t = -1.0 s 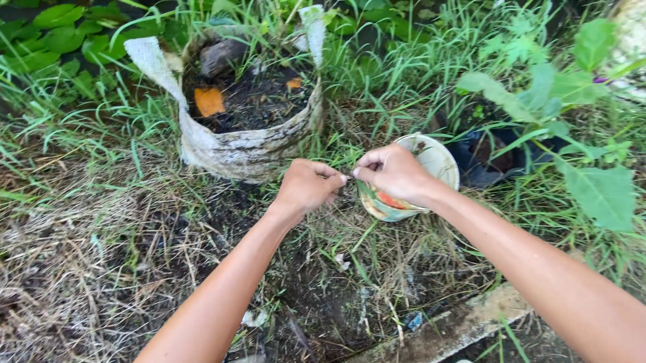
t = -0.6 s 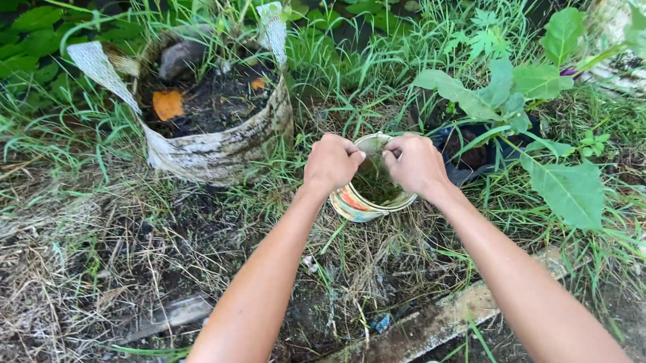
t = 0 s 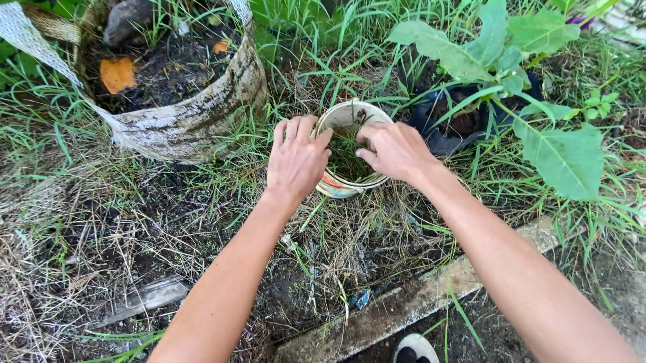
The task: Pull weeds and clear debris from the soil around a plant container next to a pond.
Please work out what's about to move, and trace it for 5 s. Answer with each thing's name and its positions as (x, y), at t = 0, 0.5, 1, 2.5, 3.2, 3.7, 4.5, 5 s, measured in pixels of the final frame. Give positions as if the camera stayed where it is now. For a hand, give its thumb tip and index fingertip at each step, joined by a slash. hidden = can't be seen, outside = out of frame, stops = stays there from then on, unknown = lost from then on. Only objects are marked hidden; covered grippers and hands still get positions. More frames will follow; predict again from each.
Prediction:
wisp of thin grass and dry stems: hidden hidden hidden (353, 216) (339, 214) (322, 180) (364, 156) hidden
left hand: (328, 152)/(326, 133) (352, 184)/(338, 187) (347, 248)/(362, 229) (324, 236)/(321, 235) (315, 229)/(308, 220) (306, 197)/(309, 187) (355, 154)/(350, 140) (310, 148)/(307, 144)
right hand: (358, 151)/(369, 148) (374, 169)/(387, 170) (397, 219)/(383, 214) (375, 213)/(380, 214) (350, 219)/(348, 222) (327, 180)/(324, 178) (378, 159)/(374, 152) (359, 150)/(365, 149)

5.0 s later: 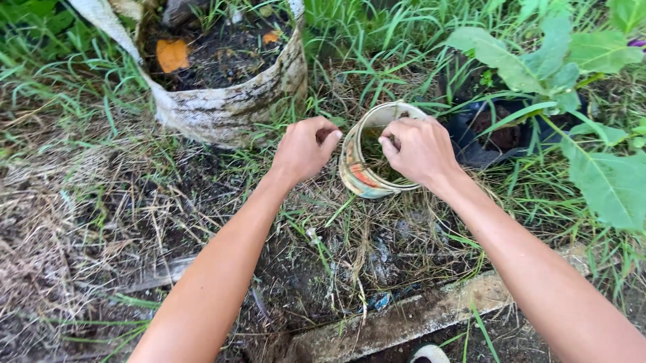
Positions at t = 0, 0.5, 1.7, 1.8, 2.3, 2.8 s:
green leafy weed sprig: hidden hidden (310, 211) (302, 175) (287, 184) (219, 143)
left hand: (337, 134)/(334, 132) (285, 206)/(287, 199) (264, 208)/(268, 202) (268, 213)/(264, 204) (289, 191)/(288, 193) (240, 158)/(243, 168)
right hand: (384, 141)/(389, 141) (312, 187)/(317, 188) (308, 211)/(308, 212) (301, 196)/(302, 198) (284, 176)/(284, 178) (308, 178)/(306, 177)

